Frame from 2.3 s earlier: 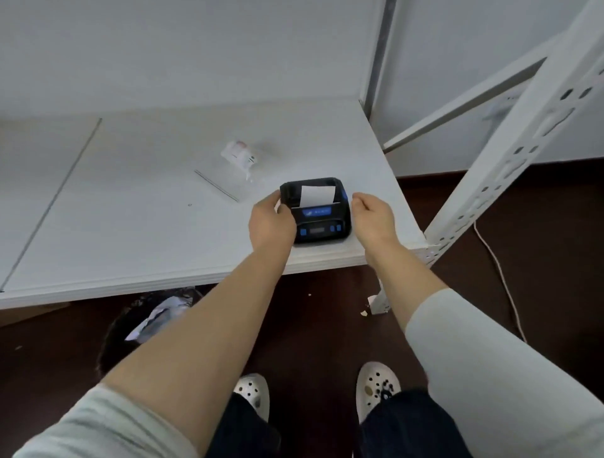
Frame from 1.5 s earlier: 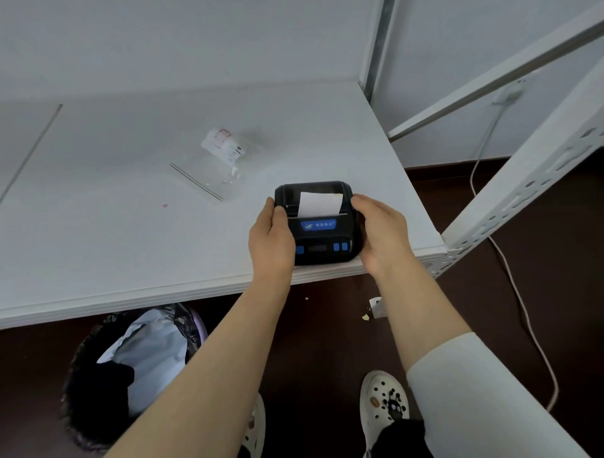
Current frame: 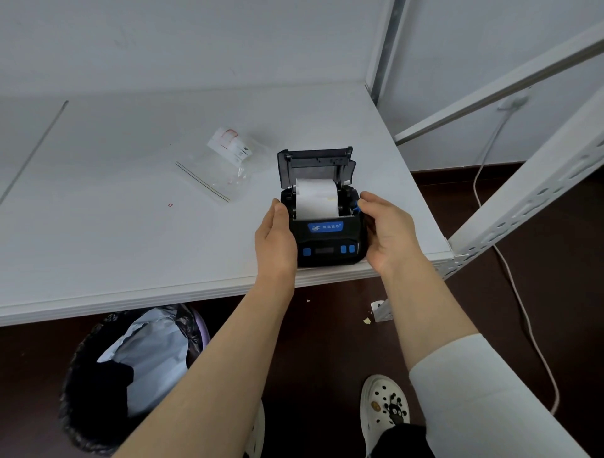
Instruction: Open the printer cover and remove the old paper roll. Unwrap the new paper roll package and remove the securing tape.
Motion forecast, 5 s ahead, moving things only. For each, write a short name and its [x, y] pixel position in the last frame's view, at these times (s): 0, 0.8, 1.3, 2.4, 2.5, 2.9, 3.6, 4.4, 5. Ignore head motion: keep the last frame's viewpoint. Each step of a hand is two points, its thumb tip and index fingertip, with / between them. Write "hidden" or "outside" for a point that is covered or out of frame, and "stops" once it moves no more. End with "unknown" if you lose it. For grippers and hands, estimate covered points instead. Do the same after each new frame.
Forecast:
nearly used-up white paper roll: [316, 199] [314, 199] [300, 173] [141, 201] [136, 197] [152, 194] stops
clear zip bag: [219, 165] [219, 165] [219, 165] [223, 165] [222, 164] [221, 150] [224, 197] [231, 207] [234, 202]
full white paper roll: [230, 146] [230, 146] [230, 146] [230, 146] [230, 146] [229, 152] [224, 196] [238, 200] [251, 224]
left hand: [282, 204]/[283, 202] [287, 217]/[285, 197] [308, 202]/[271, 170] [169, 209]/[125, 206] [172, 213]/[139, 199] [191, 226]/[167, 195] [235, 211]/[232, 214] [205, 225]/[202, 205] [261, 246]/[226, 207]
right hand: [355, 205]/[355, 194] [341, 190]/[334, 191] [336, 159]/[327, 159] [228, 199]/[227, 199] [232, 195]/[229, 195] [234, 158]/[230, 157] [236, 232]/[237, 237] [256, 193]/[253, 183] [250, 179]/[239, 183]

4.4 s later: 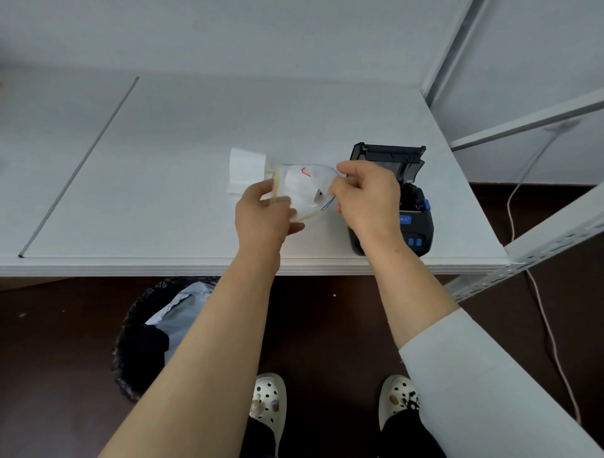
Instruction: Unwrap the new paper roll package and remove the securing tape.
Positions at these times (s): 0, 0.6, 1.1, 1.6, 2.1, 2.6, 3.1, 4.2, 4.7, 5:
clear zip bag: [305, 191] [310, 185] [296, 189] [281, 214] [283, 214] [277, 213] [268, 213] [259, 195] [283, 180] [283, 180]
full white paper roll: [304, 186] [314, 210] [281, 204] [272, 216] [283, 212] [286, 213] [290, 210] [305, 185] [301, 197] [295, 205]
red-bordered white sticker: hidden hidden hidden hidden [276, 207] [280, 205] [287, 203] [312, 174] [301, 190] [300, 206]
left hand: [283, 204]/[280, 185] [335, 230]/[296, 190] [281, 220]/[253, 171] [242, 200]/[243, 213] [242, 196]/[253, 195] [271, 215]/[238, 192] [268, 209]/[260, 211] [260, 210]/[224, 187] [281, 189]/[289, 187] [308, 220]/[275, 186]
right hand: [337, 179]/[332, 170] [336, 165]/[327, 167] [339, 159]/[333, 166] [317, 185]/[312, 206] [320, 184]/[314, 203] [326, 212]/[307, 196] [304, 223]/[308, 200] [308, 197]/[324, 178] [304, 219]/[316, 183] [305, 213]/[303, 189]

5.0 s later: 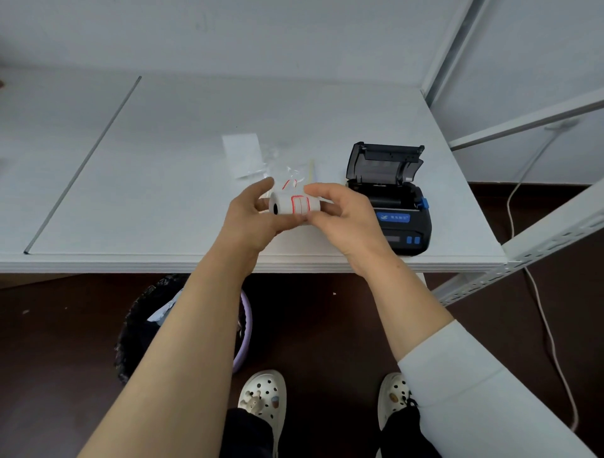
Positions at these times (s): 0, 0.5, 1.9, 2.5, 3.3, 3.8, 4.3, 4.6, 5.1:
full white paper roll: [295, 203] [286, 223] [288, 217] [292, 220] [288, 233] stops
red-bordered white sticker: [300, 205] [297, 228] [298, 219] [299, 209] [293, 224] stops
left hand: [307, 218]/[275, 185] [298, 242]/[290, 204] [297, 230]/[287, 193] [297, 217]/[287, 197] [286, 214]/[288, 199] [281, 209]/[286, 206] [282, 208]/[287, 204] [281, 208]/[289, 204] [277, 207]/[285, 204]
right hand: [304, 211]/[303, 187] [299, 219]/[298, 212] [305, 207]/[303, 209] [306, 199]/[308, 198] [296, 216]/[294, 211] [294, 222]/[291, 221] [299, 226]/[294, 222] [295, 223]/[296, 219] [295, 218]/[299, 218]

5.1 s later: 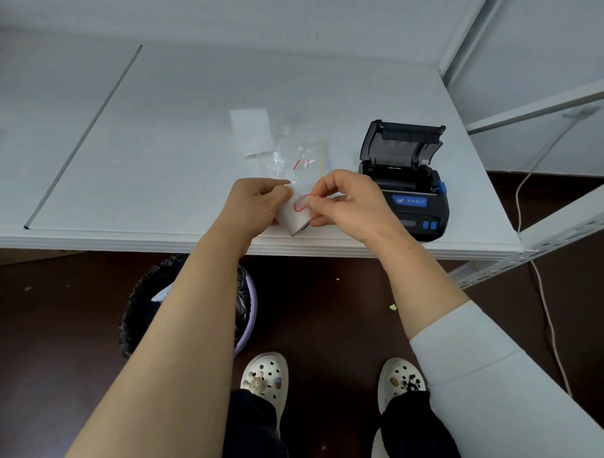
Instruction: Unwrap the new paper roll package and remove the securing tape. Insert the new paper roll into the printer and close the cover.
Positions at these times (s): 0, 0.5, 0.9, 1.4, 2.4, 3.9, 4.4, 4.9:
full white paper roll: [294, 212] [272, 193] [257, 184] [278, 188] [324, 191] [395, 166] [409, 160] [398, 175]
red-bordered white sticker: [301, 204] [301, 165] [301, 172] [300, 179] stops
left hand: [289, 186]/[298, 184] [258, 170]/[261, 172] [241, 165]/[240, 173] [261, 167]/[263, 170] [326, 183]/[343, 183] [411, 157]/[377, 150] [414, 148]/[403, 145] [398, 169]/[395, 156]
right hand: [308, 199]/[313, 198] [301, 168]/[310, 168] [288, 187]/[294, 177] [306, 149]/[307, 158] [315, 235]/[324, 134] [438, 150]/[433, 156] [432, 149]/[439, 152] [428, 165]/[426, 164]

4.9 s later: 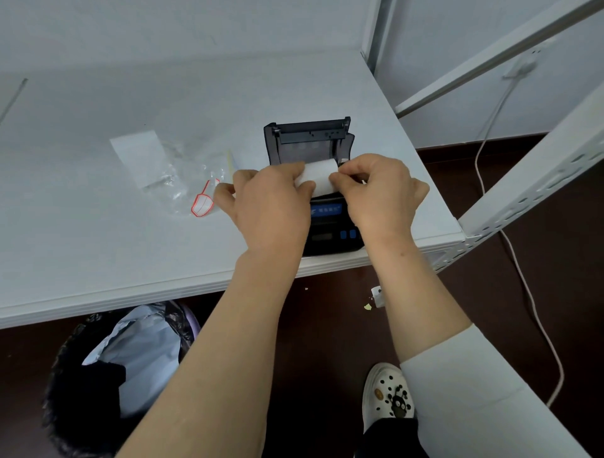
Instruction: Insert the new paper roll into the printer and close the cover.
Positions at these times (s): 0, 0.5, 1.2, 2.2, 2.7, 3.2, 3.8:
full white paper roll: [318, 178] [312, 179] [316, 189] [330, 199] [356, 228] [363, 187] [363, 187]
left hand: [304, 175]/[302, 160] [310, 183]/[306, 180] [299, 179]/[306, 173] [313, 207]/[320, 200] [317, 220]/[325, 214] [272, 195]/[294, 187] [290, 193]/[279, 199]
right hand: [337, 164]/[338, 163] [330, 181]/[325, 138] [337, 176]/[326, 174] [361, 146]/[336, 112] [375, 179]/[339, 165] [376, 184]/[342, 171] [349, 176]/[351, 180]

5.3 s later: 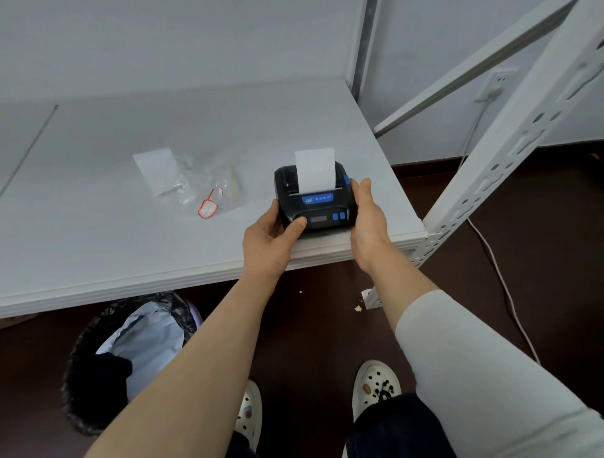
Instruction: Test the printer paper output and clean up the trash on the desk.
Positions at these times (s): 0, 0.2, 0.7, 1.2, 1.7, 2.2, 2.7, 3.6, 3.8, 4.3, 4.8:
left hand: [302, 222]/[293, 199] [304, 220]/[296, 199] [304, 220]/[298, 199] [303, 221]/[299, 200] [301, 222]/[298, 199] [303, 222]/[299, 200] [303, 221]/[300, 201] [304, 221]/[301, 203] [304, 221]/[302, 202] [297, 238]/[278, 199] [282, 238]/[291, 199]
right hand: [360, 178]/[332, 184] [360, 177]/[331, 184] [360, 179]/[332, 187] [359, 180]/[331, 186] [358, 179]/[332, 185] [359, 179]/[331, 184] [358, 179]/[330, 186] [359, 180]/[329, 188] [358, 178]/[328, 187] [363, 203]/[354, 199] [360, 219]/[346, 210]

